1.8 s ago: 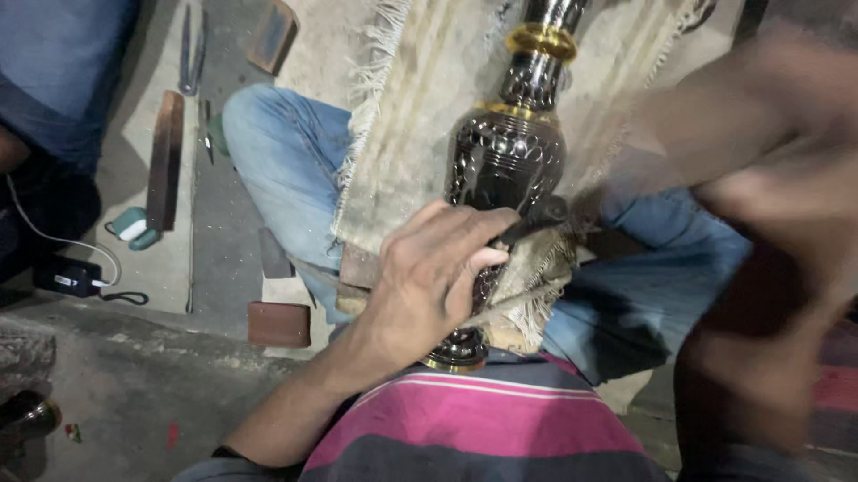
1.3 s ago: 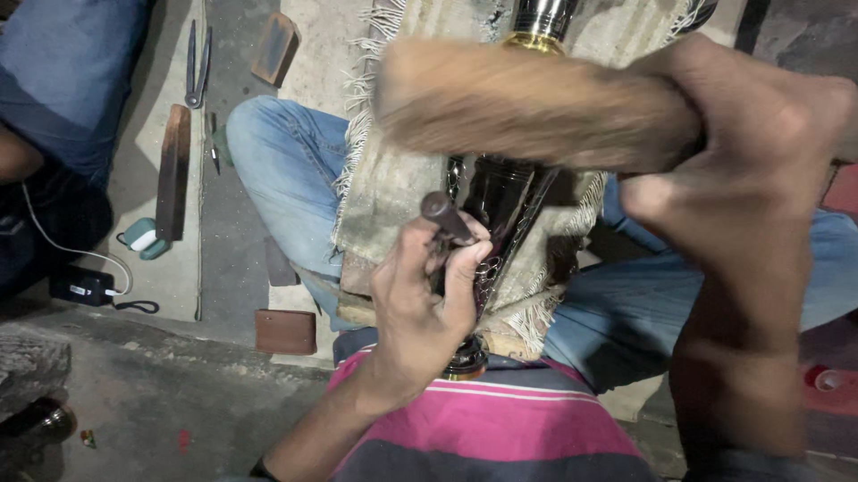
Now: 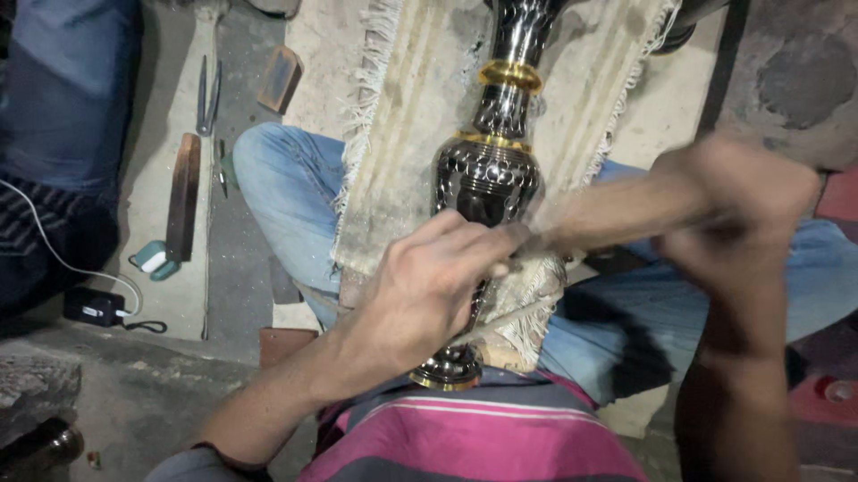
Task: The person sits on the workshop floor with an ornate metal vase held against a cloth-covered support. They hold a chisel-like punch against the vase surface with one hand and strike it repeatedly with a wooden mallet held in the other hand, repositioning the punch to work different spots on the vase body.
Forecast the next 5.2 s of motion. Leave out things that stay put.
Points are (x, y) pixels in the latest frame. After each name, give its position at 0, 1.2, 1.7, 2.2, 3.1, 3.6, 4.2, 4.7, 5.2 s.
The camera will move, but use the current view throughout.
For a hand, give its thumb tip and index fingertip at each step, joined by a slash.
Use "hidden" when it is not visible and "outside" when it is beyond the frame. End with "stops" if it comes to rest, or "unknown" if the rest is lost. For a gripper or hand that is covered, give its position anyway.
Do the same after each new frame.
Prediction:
dark metal engraving punch: (516, 241) (472, 128) (568, 263) (577, 289) (584, 287) (547, 252) (471, 231) (432, 238) (478, 242)
wooden mallet stick: (643, 208) (713, 169) (748, 256) (807, 333) (786, 307) (710, 221) (510, 164) (431, 167) (532, 165)
left hand: (475, 277)/(520, 234) (470, 192)/(466, 141) (495, 255)/(567, 241) (523, 277)/(583, 267) (525, 269)/(581, 263) (485, 254)/(534, 228) (468, 252)/(469, 236) (465, 256)/(444, 245) (470, 258)/(478, 247)
right hand: (662, 207)/(690, 178) (577, 205)/(609, 161) (634, 262)/(672, 226) (713, 268)/(772, 249) (714, 259)/(767, 250) (721, 246)/(748, 211) (633, 196)/(618, 120) (563, 208)/(535, 95) (661, 203)/(633, 134)

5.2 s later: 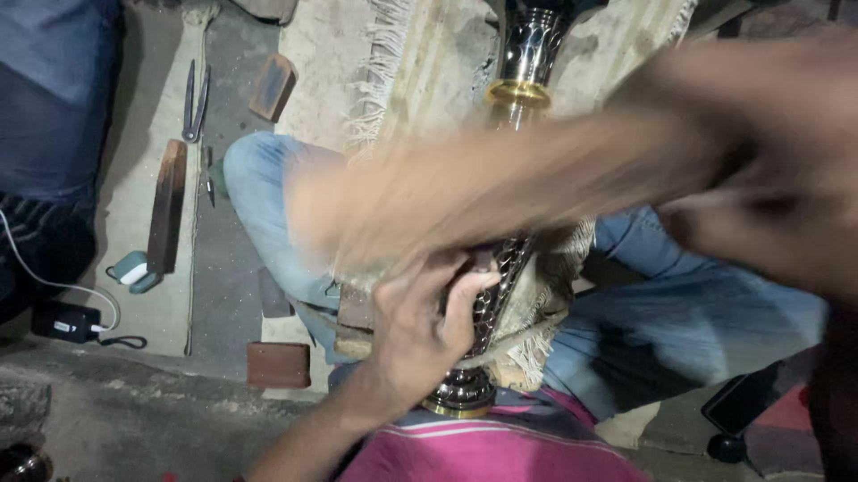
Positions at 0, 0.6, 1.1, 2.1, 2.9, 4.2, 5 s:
dark metal engraving punch: (483, 258) (558, 273) (476, 142) (570, 249) (589, 324) (458, 250) (487, 248)
wooden mallet stick: (536, 181) (773, 262) (725, 236) (736, 278) (770, 386) (610, 149) (562, 174)
left hand: (474, 275)/(483, 264) (502, 290)/(537, 261) (482, 209)/(486, 187) (520, 276)/(567, 238) (541, 276)/(616, 301) (482, 267)/(464, 253) (479, 269)/(485, 249)
right hand: (666, 222)/(640, 153) (694, 260)/(750, 229) (629, 265)/(664, 246) (601, 250)/(650, 221) (689, 298)/(752, 306) (648, 215)/(658, 154) (666, 204)/(624, 138)

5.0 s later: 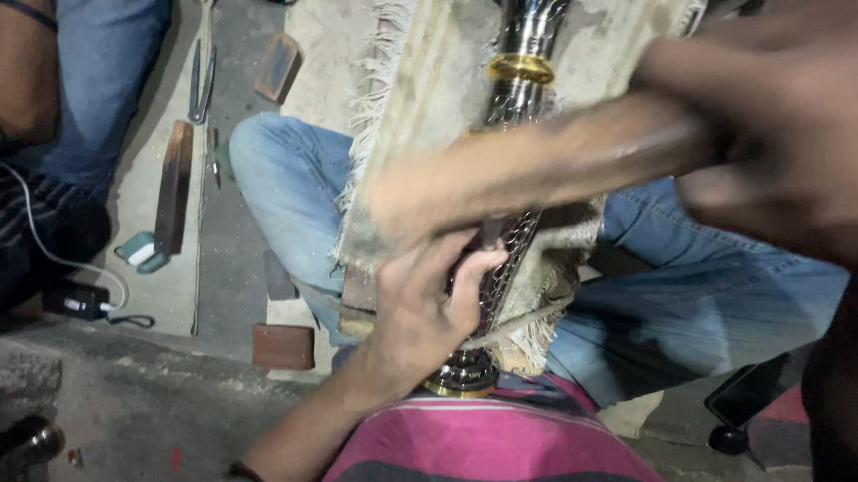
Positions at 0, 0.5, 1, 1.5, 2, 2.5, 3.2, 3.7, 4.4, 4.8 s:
dark metal engraving punch: (492, 232) (555, 236) (573, 298) (572, 321) (444, 168) (423, 253) (441, 245) (468, 250) (570, 260) (586, 279)
wooden mallet stick: (570, 158) (796, 210) (686, 318) (774, 385) (751, 292) (556, 202) (506, 168) (583, 152) (734, 241) (742, 295)
left hand: (483, 253)/(490, 232) (505, 265)/(535, 232) (492, 270)/(571, 270) (509, 291)/(573, 296) (473, 225)/(476, 202) (462, 265)/(444, 246) (467, 261)/(461, 247) (478, 255)/(466, 241) (488, 271)/(544, 244) (502, 264)/(566, 253)
right hand: (677, 189)/(636, 121) (697, 244)/(727, 188) (669, 269)/(717, 268) (683, 299)/(729, 296) (635, 277)/(696, 253) (615, 236)/(632, 153) (645, 222)/(612, 123) (671, 231)/(678, 141) (649, 219)/(697, 214) (652, 278)/(696, 270)

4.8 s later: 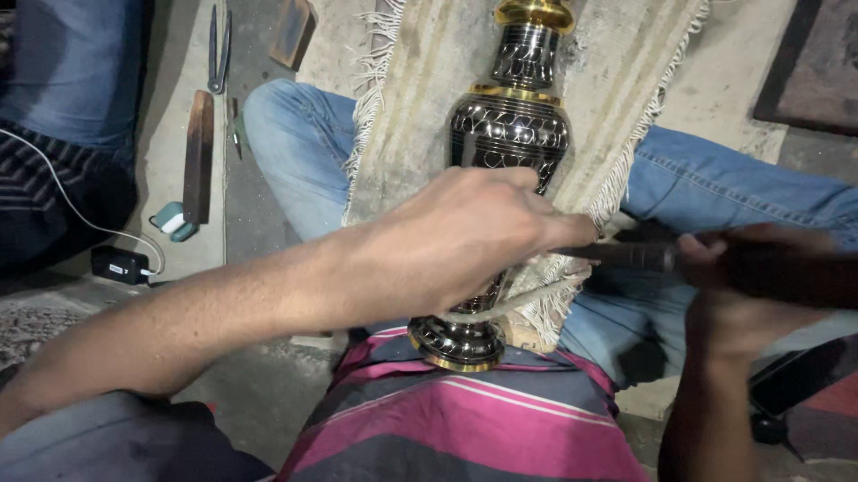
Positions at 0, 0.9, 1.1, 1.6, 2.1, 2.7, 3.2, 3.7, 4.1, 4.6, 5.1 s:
dark metal engraving punch: (606, 253) (597, 289) (503, 186) (434, 223) (438, 222) (498, 216) (552, 210) (591, 260) (569, 221) (492, 205) (483, 209)
wooden mallet stick: (791, 274) (713, 267) (764, 240) (585, 136) (438, 127) (596, 162) (806, 131) (785, 269) (741, 256) (583, 102) (453, 96)
left hand: (514, 236)/(585, 225) (520, 251)/(577, 249) (497, 222)/(504, 190) (469, 239)/(455, 217) (471, 237)/(453, 217) (475, 258)/(492, 230) (480, 259)/(527, 208) (499, 267)/(571, 248) (509, 244)/(551, 209) (481, 235)/(481, 201) (476, 236)/(472, 216)
right hand: (686, 254)/(738, 246) (688, 273)/(707, 257) (666, 274)/(698, 255) (632, 217)/(668, 129) (633, 183)/(644, 112) (659, 169)/(684, 129) (696, 168)/(732, 159) (677, 228)/(733, 226) (658, 250)/(692, 254) (656, 185)/(685, 102) (596, 190)/(582, 101)

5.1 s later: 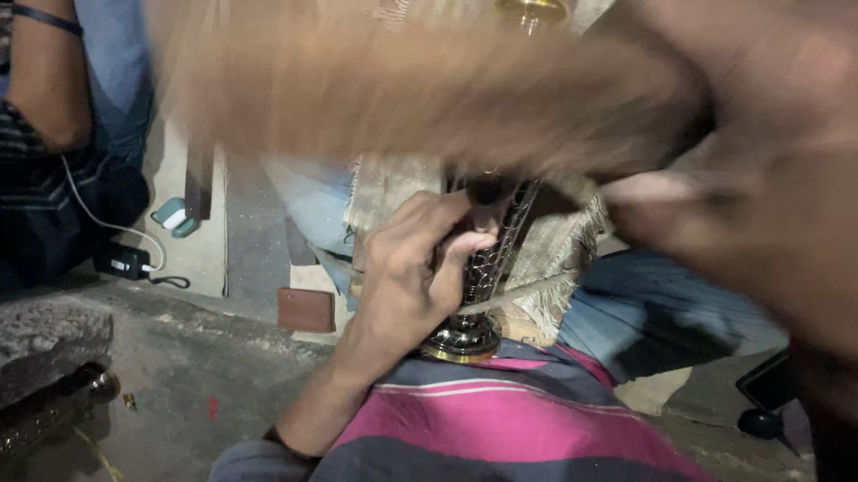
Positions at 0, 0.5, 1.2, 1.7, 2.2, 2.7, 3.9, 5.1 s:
dark metal engraving punch: (484, 204) (450, 235) hidden hidden (583, 251) (510, 198) (558, 239) (358, 50)
wooden mallet stick: (456, 91) (377, 161) (412, 247) (627, 176) (786, 287) (779, 163) (754, 212) (612, 80)
ornate black and gold metal vase: (499, 194) (499, 194) (499, 194) (499, 194) (499, 194) (499, 194) (499, 194) (518, 141)
left hand: (477, 231)/(473, 211) (464, 247)/(467, 243) (461, 272)/(468, 256) (474, 267)/(505, 233) (509, 265)/(551, 242) (491, 240)/(487, 195) (492, 252)/(538, 221) (415, 84)/(387, 62)
right hand: (596, 184)/(582, 96) (587, 201)/(575, 108) (603, 214)/(589, 118) (665, 185)/(682, 125) (676, 216)/(714, 210) (670, 202)/(708, 194) (706, 214)/(751, 196) (557, 167)/(602, 115)

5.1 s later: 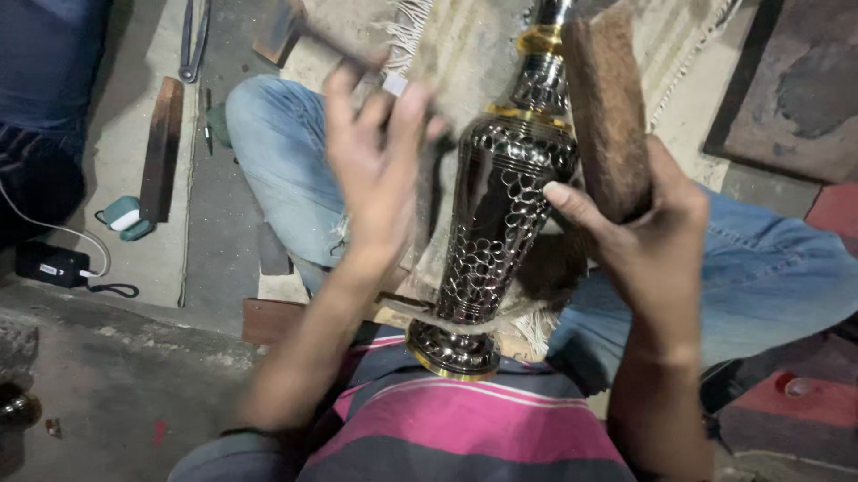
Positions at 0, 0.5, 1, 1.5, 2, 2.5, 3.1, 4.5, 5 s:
dark metal engraving punch: (359, 60) (467, 10) (472, 197) (476, 187) (478, 193) (485, 193) (460, 229) (538, 214) (607, 266)
wooden mallet stick: (606, 114) (640, 121) (752, 147) (581, 69) (542, 41) (620, 15) (473, 159) (631, 140) (808, 293)
left hand: (416, 100)/(387, 75) (486, 38)/outside (493, 233)/(483, 189) (489, 225)/(483, 194) (489, 225)/(485, 195) (489, 229)/(484, 204) (483, 238)/(468, 228) (509, 240)/(519, 209) (518, 242)/(592, 239)
right hand: (552, 191)/(593, 145) (560, 200)/(592, 150) (609, 171)/(663, 142) (658, 164)/(719, 50) (623, 119)/outside (645, 131)/(671, 5) (642, 126)/(652, 8) (729, 180)/(775, 94) (719, 266)/(796, 241)

